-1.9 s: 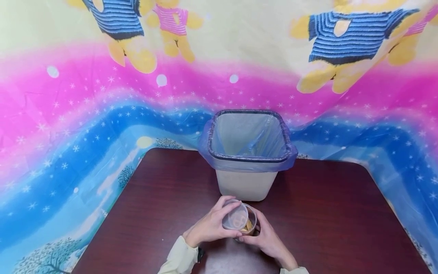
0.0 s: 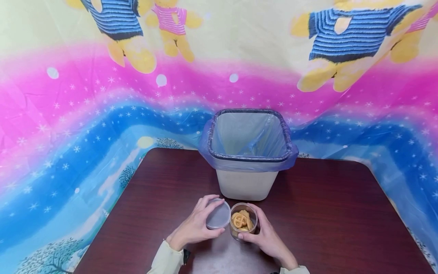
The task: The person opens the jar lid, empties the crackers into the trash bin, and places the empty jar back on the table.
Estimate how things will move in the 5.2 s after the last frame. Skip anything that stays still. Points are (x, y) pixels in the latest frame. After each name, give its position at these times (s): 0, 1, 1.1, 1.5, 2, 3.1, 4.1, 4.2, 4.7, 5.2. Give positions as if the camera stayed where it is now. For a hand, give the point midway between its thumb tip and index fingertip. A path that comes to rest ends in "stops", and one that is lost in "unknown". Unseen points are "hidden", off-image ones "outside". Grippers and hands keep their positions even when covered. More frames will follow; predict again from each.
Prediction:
clear round plastic lid: (217, 214) (203, 213) (201, 213) (194, 212) (190, 212) (179, 211) (174, 212) (173, 212) stops
left hand: (227, 217) (212, 214) (210, 213) (203, 212) (198, 213) (188, 211) (185, 212) (185, 213) (182, 214) (181, 214)

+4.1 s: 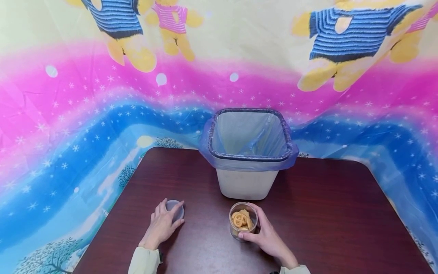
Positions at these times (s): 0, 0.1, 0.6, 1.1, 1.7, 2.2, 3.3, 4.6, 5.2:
left hand: (185, 212) (185, 212) (182, 213) (181, 213) (181, 213) (179, 212) (187, 192) (200, 157) (220, 139)

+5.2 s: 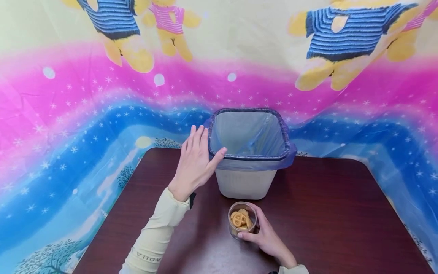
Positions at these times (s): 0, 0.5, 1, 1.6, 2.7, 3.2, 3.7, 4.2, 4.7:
left hand: (218, 139) (226, 133) (226, 135) stops

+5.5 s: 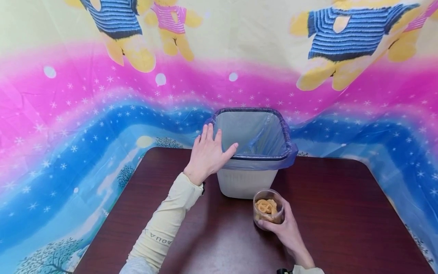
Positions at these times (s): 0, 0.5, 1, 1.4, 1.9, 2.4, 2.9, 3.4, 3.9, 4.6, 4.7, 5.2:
clear plastic jar: (268, 209) (281, 205) (290, 204) (296, 202) (306, 197) (311, 191) (315, 182) (323, 169) (324, 155) (327, 140) (327, 139) (319, 135)
bunch of golden crackers: (267, 209) (279, 206) (287, 204) (294, 203) (303, 197) (309, 191) (313, 184) (321, 171) (322, 159) (324, 145) (324, 144) (317, 141)
right hand: (269, 208) (283, 205) (292, 204) (299, 202) (308, 196) (314, 189) (318, 181) (327, 168) (327, 154) (329, 143) (329, 142) (319, 139)

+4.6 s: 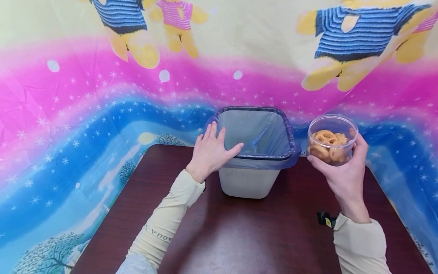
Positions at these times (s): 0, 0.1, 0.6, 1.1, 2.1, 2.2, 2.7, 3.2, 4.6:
clear plastic jar: (332, 141) (332, 140) (324, 135) (306, 135) (301, 133) (300, 133) (296, 133) (292, 134) (285, 136)
bunch of golden crackers: (329, 146) (329, 145) (322, 141) (307, 138) (302, 137) (301, 137) (298, 137) (295, 138) (283, 141)
right hand: (334, 144) (334, 143) (324, 140) (317, 139) (311, 135) (310, 135) (305, 134) (302, 135) (295, 138)

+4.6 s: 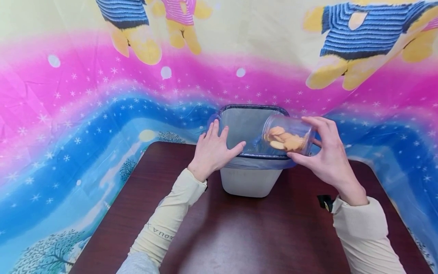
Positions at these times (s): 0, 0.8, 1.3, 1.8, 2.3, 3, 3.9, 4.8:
bunch of golden crackers: (287, 140) (284, 142) (284, 142) (283, 141) (283, 141) (277, 142) stops
right hand: (300, 137) (296, 141) (296, 144) (295, 145) (293, 146) (296, 145) (300, 144) (298, 140)

